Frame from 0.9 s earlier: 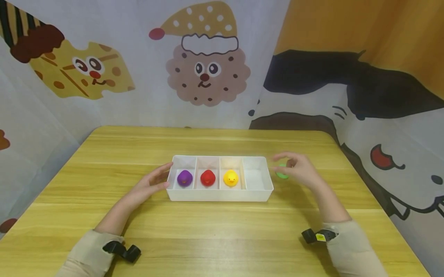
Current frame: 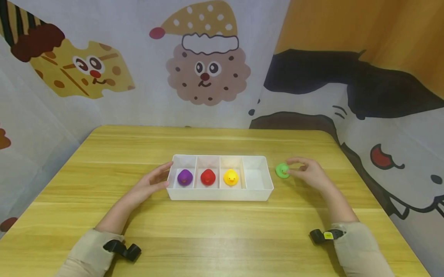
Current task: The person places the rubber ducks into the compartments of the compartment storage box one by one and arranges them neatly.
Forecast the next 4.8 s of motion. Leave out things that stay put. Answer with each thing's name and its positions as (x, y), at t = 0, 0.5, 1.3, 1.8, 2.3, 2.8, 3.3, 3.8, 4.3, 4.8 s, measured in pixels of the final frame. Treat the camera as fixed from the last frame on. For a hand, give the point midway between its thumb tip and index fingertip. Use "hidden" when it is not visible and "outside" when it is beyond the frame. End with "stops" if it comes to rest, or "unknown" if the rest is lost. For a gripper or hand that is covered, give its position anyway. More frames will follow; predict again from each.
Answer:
green rubber duck: (282, 170) (282, 171) (282, 170) (284, 168) (284, 165) (281, 164) (274, 163) (267, 165) (260, 168) (258, 171)
right hand: (288, 167) (286, 169) (286, 169) (288, 166) (289, 163) (286, 163) (279, 163) (271, 165) (264, 169) (260, 171)

